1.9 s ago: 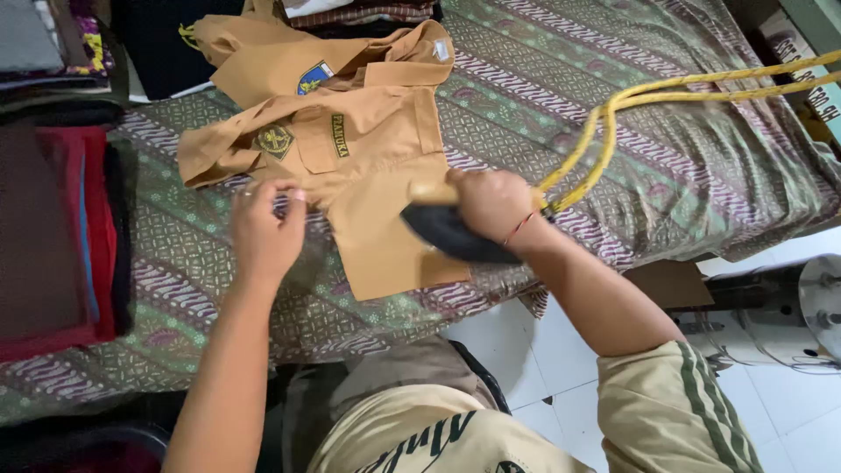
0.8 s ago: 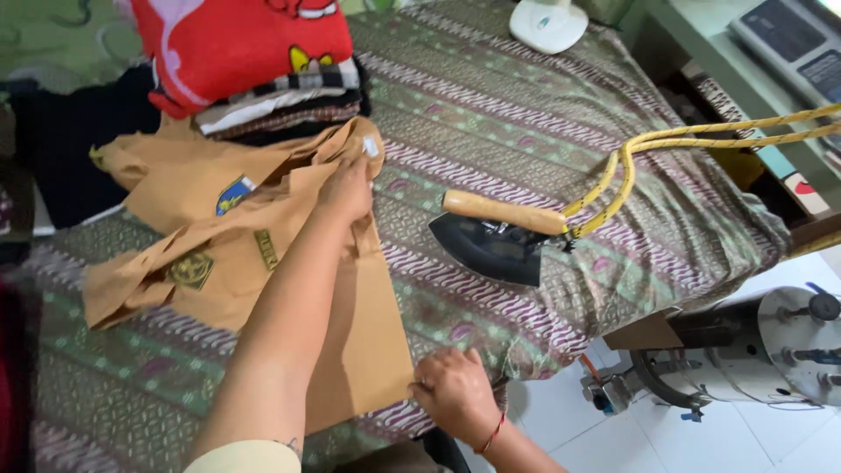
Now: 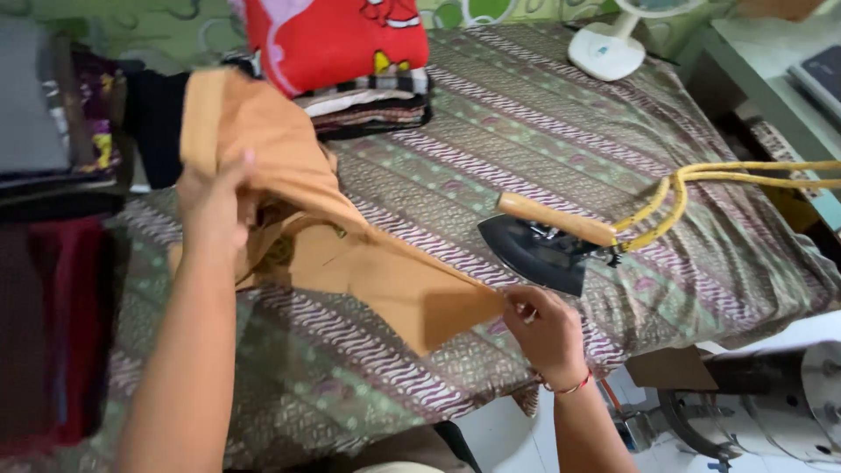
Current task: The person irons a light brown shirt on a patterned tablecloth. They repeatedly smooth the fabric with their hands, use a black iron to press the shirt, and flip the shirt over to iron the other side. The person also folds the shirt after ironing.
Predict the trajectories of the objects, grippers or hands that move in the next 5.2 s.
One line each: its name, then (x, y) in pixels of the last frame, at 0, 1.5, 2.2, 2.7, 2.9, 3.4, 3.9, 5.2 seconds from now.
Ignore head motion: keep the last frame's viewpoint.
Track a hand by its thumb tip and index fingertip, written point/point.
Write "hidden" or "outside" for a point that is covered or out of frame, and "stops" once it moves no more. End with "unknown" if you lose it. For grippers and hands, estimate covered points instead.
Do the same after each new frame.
light brown shirt: (302, 223) (247, 158) (254, 276) (258, 252) (262, 252) (252, 248) (246, 258) (257, 238)
black iron with wooden handle: (545, 246) (545, 246) (545, 246) (545, 246) (545, 246) (545, 246) (531, 229) (426, 263)
left hand: (255, 146)/(216, 148) (204, 216)/(203, 209) (216, 397)/(173, 360) (354, 241)/(352, 225) (350, 231)/(344, 227) (394, 289)/(374, 240) (371, 338)/(358, 299) (334, 217)/(323, 213)
right hand: (504, 305)/(508, 295) (469, 196)/(470, 193) (472, 319)/(455, 305) (423, 235)/(425, 232) (424, 229)/(427, 224) (407, 274)/(413, 234) (533, 218)/(544, 202) (446, 232)/(446, 222)

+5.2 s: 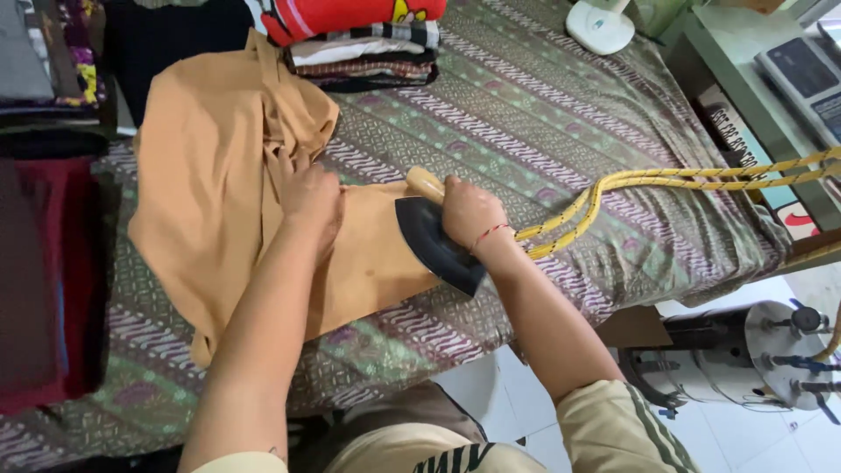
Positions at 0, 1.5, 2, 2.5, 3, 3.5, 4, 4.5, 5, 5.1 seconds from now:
light brown shirt: (256, 204) (277, 213) (279, 221) (276, 217) (268, 226) (269, 232) (268, 225) (272, 220) (279, 219) (283, 227)
black iron with wooden handle: (440, 234) (406, 230) (405, 287) (451, 270) (413, 235) (410, 314) (469, 265) (544, 202) (560, 204) (560, 204)
left hand: (340, 185)/(328, 180) (336, 332)/(339, 328) (312, 335)/(317, 324) (313, 332)/(320, 325) (295, 323)/(297, 326) (292, 319)/(296, 317) (294, 322)/(295, 318) (291, 332)/(286, 321) (328, 340)/(332, 333) (334, 368)/(335, 363)
right hand: (458, 203)/(457, 194) (409, 180)/(411, 178) (398, 235)/(395, 232) (453, 227)/(440, 218) (419, 199)/(406, 191) (407, 276)/(386, 268) (475, 240)/(466, 219) (526, 187)/(530, 159) (460, 258)/(454, 245) (448, 253)/(436, 240)

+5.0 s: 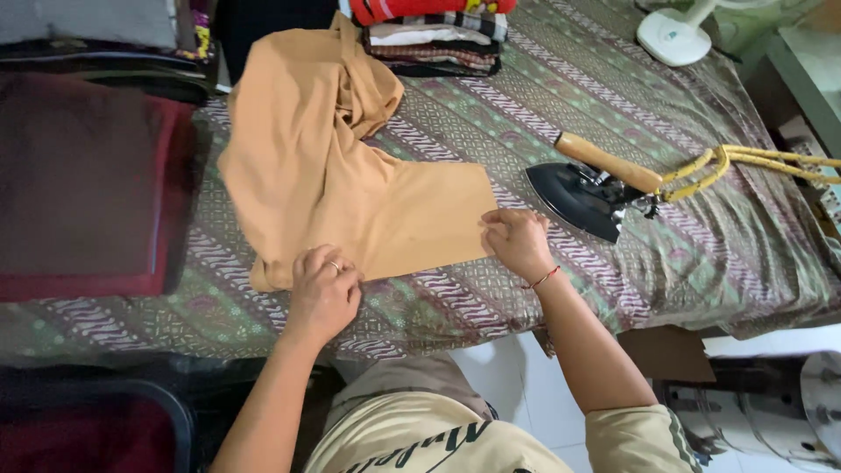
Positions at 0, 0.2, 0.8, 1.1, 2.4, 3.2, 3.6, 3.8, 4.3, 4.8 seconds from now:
light brown shirt: (331, 171) (334, 176) (327, 184) (323, 172) (397, 199) (390, 179) (399, 171) (399, 170) (400, 178) (388, 190)
black iron with wooden handle: (591, 188) (591, 188) (591, 188) (591, 188) (591, 188) (591, 188) (591, 188) (591, 188) (591, 188) (608, 203)
left hand: (357, 285)/(361, 280) (358, 308)/(360, 304) (280, 253)/(266, 263) (259, 244)/(257, 238) (294, 196)/(278, 204) (271, 247)/(269, 245) (311, 204)/(295, 194) (338, 166)/(320, 148) (333, 224)/(329, 219) (323, 321)/(333, 307)
right hand: (491, 235)/(487, 223) (479, 226)/(470, 212) (349, 92)/(365, 63) (359, 90)/(371, 99) (496, 153)/(497, 141) (540, 230)/(543, 209) (538, 243)/(539, 229) (535, 248)/(534, 236) (551, 285)/(542, 275) (608, 175)/(610, 158)

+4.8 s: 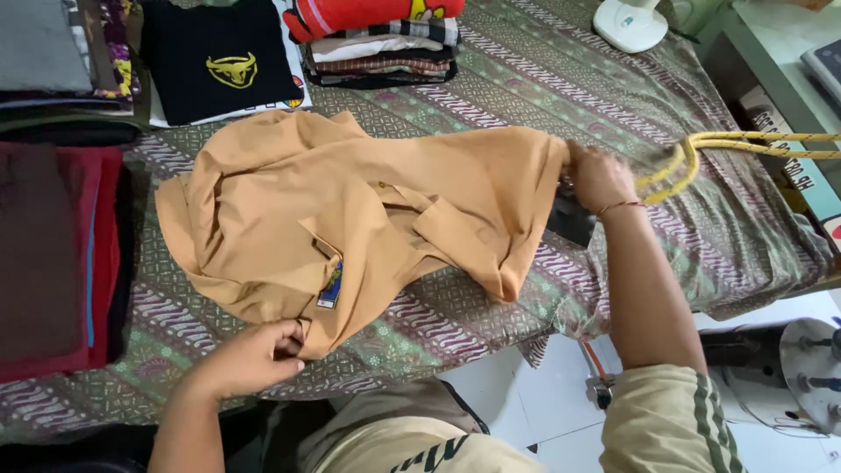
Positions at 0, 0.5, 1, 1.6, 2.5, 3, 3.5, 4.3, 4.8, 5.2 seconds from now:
light brown shirt: (348, 217) (336, 225) (346, 238) (363, 257) (386, 247) (392, 256) (402, 214) (401, 202) stops
black iron with wooden handle: (578, 204) (646, 182) (637, 182) stops
left hand: (295, 370)/(305, 351) (230, 315)/(227, 318) (233, 295)/(197, 250) (246, 243)/(194, 225) (205, 175)/(220, 172) (241, 225)/(246, 211) (198, 101)/(203, 101) (250, 241)/(230, 244) (292, 310)/(269, 305) (254, 314)/(237, 288)
right hand: (576, 171)/(575, 153) (582, 144)/(589, 125) (545, 214)/(542, 195) (447, 175)/(445, 165) (523, 134)/(515, 121) (496, 160)/(491, 152) (555, 68)/(564, 61) (541, 185)/(537, 160) (571, 265)/(575, 273) (608, 259)/(622, 237)

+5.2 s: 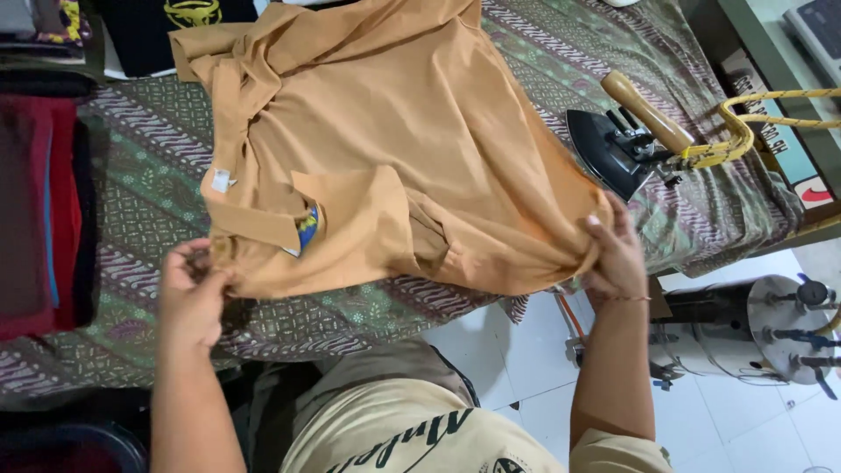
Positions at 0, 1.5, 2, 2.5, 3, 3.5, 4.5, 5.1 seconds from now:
light brown shirt: (388, 158) (382, 197) (365, 190) (367, 195) (357, 194) (364, 193) (368, 190) (365, 185)
left hand: (228, 273)/(208, 247) (229, 184)/(184, 159) (157, 152)/(127, 131) (274, 144)/(269, 132) (271, 129)/(237, 94) (246, 105)/(221, 99) (264, 156)/(247, 115) (208, 296)/(197, 305)
right hand: (592, 217)/(607, 195) (509, 193)/(499, 183) (508, 66)/(510, 52) (496, 61)/(501, 54) (508, 39)/(520, 25) (509, 31)/(512, 25) (484, 77)/(519, 37) (571, 204)/(600, 190)

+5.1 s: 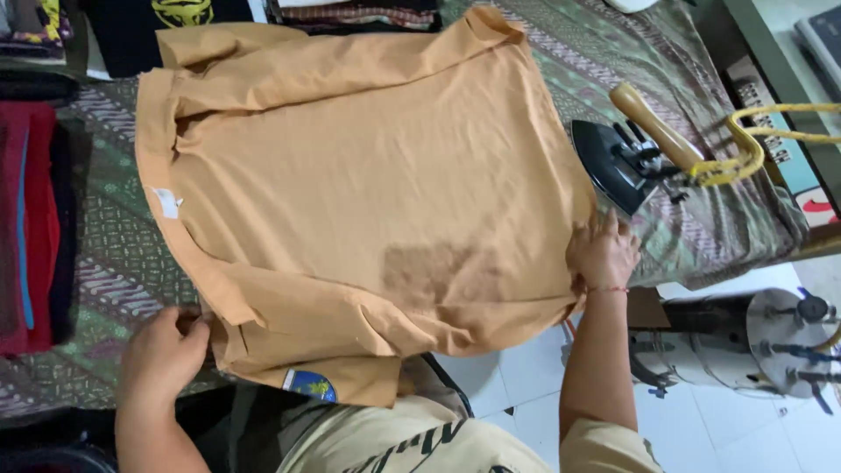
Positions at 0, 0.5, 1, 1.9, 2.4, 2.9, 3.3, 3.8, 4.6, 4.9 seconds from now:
light brown shirt: (368, 204) (369, 204) (368, 201) (364, 191) (368, 187) (370, 203) (370, 200) (365, 193) (367, 191) (371, 184)
left hand: (205, 322)/(193, 330) (187, 329)/(174, 317) (202, 206)/(191, 187) (220, 109)/(219, 102) (222, 102)/(196, 104) (231, 118)/(208, 107) (166, 261)/(148, 246) (198, 315)/(192, 318) (177, 296)/(156, 289) (175, 305)/(170, 296)
right hand: (578, 226)/(607, 212) (611, 233)/(617, 232) (526, 184)/(537, 158) (527, 81)/(536, 74) (539, 54)/(548, 46) (529, 46)/(533, 48) (524, 118)/(533, 94) (588, 229)/(610, 220) (621, 119)/(651, 102) (642, 146)/(655, 141)

